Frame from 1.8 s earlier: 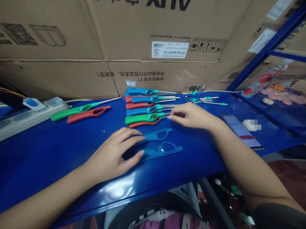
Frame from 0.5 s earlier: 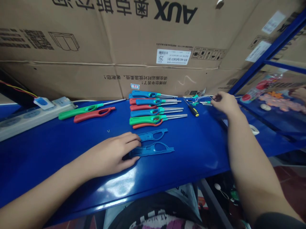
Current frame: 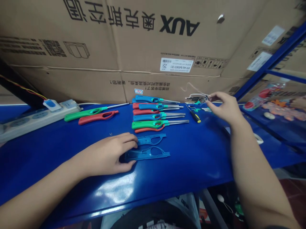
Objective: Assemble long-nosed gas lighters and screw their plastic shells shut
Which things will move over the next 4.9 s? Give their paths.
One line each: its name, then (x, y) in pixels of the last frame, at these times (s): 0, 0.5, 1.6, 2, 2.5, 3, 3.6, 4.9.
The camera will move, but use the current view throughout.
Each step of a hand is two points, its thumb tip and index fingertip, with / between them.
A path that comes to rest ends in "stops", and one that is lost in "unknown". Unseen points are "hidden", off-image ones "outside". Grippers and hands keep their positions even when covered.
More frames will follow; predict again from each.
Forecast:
metal nozzle tube with wires: (208, 98) (164, 137) (153, 144) (153, 143) (152, 148) (149, 150) (146, 151) (168, 149)
left hand: (135, 158)/(140, 150) (130, 125)/(146, 132) (143, 146)/(139, 150) (140, 145)/(138, 147) (143, 150)/(143, 152) (147, 155)/(149, 151) (145, 156)/(150, 151) (147, 150)/(150, 147)
right hand: (207, 102)/(207, 101) (169, 139)/(165, 138) (161, 147)/(159, 146) (161, 146)/(160, 144) (158, 150)/(154, 148) (157, 153)/(153, 150) (156, 153)/(152, 150) (170, 151)/(166, 153)

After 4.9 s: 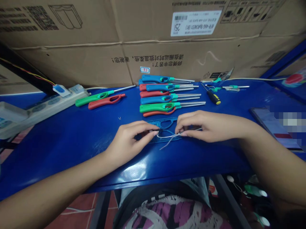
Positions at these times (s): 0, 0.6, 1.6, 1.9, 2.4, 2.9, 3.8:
metal nozzle tube with wires: (182, 134) (181, 134) (174, 132) (176, 135) (178, 134) (177, 134) (168, 139)
left hand: (157, 134)/(160, 131) (158, 136)/(161, 133) (155, 136)/(159, 135) (155, 136)/(159, 135) (156, 135)/(158, 135) (157, 139)/(159, 138) (162, 152)/(165, 148)
right hand: (182, 135)/(177, 137) (182, 135)/(184, 137) (178, 130)/(181, 137) (185, 133)/(184, 139) (176, 138)/(172, 134) (177, 142)/(170, 137) (168, 143)/(165, 142)

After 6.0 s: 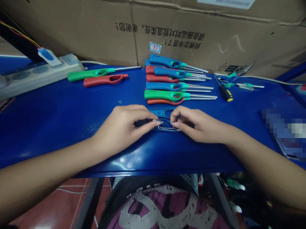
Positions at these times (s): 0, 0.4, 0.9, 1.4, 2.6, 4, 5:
metal nozzle tube with wires: (176, 129) (170, 129) (168, 129) (167, 129) (170, 131) (173, 132) (195, 127)
left hand: (159, 124)/(159, 122) (153, 123)/(154, 122) (153, 123)/(152, 123) (154, 129)/(153, 122) (149, 136)/(161, 132) (152, 138)/(150, 139) (151, 135)/(154, 135)
right hand: (173, 126)/(172, 125) (172, 130)/(166, 129) (172, 131)/(170, 132) (172, 130)/(169, 131) (176, 132)/(171, 133) (172, 125)/(168, 127) (245, 82)/(242, 75)

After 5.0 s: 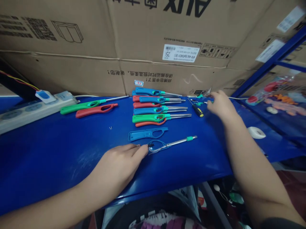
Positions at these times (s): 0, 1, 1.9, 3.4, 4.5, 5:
green plastic trigger: (201, 96) hidden (206, 93) (177, 132) (177, 133) (173, 133)
left hand: (140, 156)/(144, 156) (144, 154)/(149, 150) (145, 153)/(150, 148) (146, 152)/(152, 147) (148, 153)/(151, 148) (147, 153)/(149, 153)
right hand: (208, 102)/(204, 98) (210, 108)/(207, 104) (207, 89)/(205, 93) (175, 131)/(180, 131) (179, 136)/(183, 132) (178, 137)/(183, 136)

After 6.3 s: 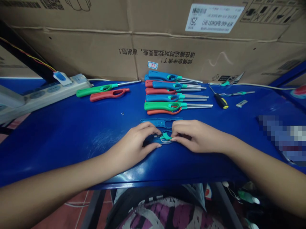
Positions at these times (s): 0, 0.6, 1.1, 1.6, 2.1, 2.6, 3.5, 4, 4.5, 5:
blue plastic lighter shell half: (160, 139) (160, 140) (165, 142) (170, 136) (172, 136) (168, 137) (161, 139) stops
metal nozzle tube with wires: (170, 142) (168, 143) (169, 143) (215, 128) stops
small clear gas tank: (241, 103) (241, 103) (241, 103) (241, 103) (240, 95) (169, 132) (157, 133) (157, 134) (154, 134) (154, 134)
left hand: (161, 144)/(163, 137) (161, 144)/(164, 135) (160, 150)/(166, 137) (168, 165)/(170, 137) (168, 162)/(174, 133) (165, 141)/(168, 119) (156, 140)/(159, 138) (159, 139)/(161, 138) (159, 137)/(162, 136) (159, 137)/(163, 135)
right hand: (174, 139)/(175, 142) (175, 140)/(176, 142) (175, 147)/(176, 145) (242, 103)/(233, 98) (236, 95)/(239, 94) (167, 140)/(167, 132) (170, 138)/(173, 137) (169, 139)/(170, 138) (169, 135)/(169, 136) (169, 135)/(169, 134)

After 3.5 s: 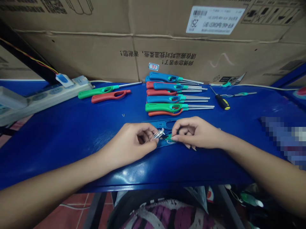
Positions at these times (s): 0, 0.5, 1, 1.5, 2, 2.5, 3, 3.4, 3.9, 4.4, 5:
small clear gas tank: (158, 134) (158, 136) (155, 135) (156, 136) (156, 136) (160, 135) (162, 134) (162, 134) (159, 134) (162, 133) (163, 130)
left hand: (157, 142)/(160, 140) (160, 141)/(162, 140) (161, 139)/(163, 137) (161, 138)/(164, 137) (161, 140)/(165, 136) (163, 138)/(167, 135) (164, 138)/(170, 133) (164, 138)/(170, 133) (164, 136)/(168, 132) (165, 137)/(169, 133) (164, 134)/(167, 131)
right hand: (172, 140)/(174, 138) (170, 141)/(171, 140) (171, 136)/(170, 137) (171, 137)/(170, 136) (171, 136)/(171, 137) (171, 137)/(172, 136) (171, 136)/(173, 136) (169, 138)/(171, 136) (169, 133)/(173, 132) (168, 133)/(172, 134) (168, 128)/(171, 132)

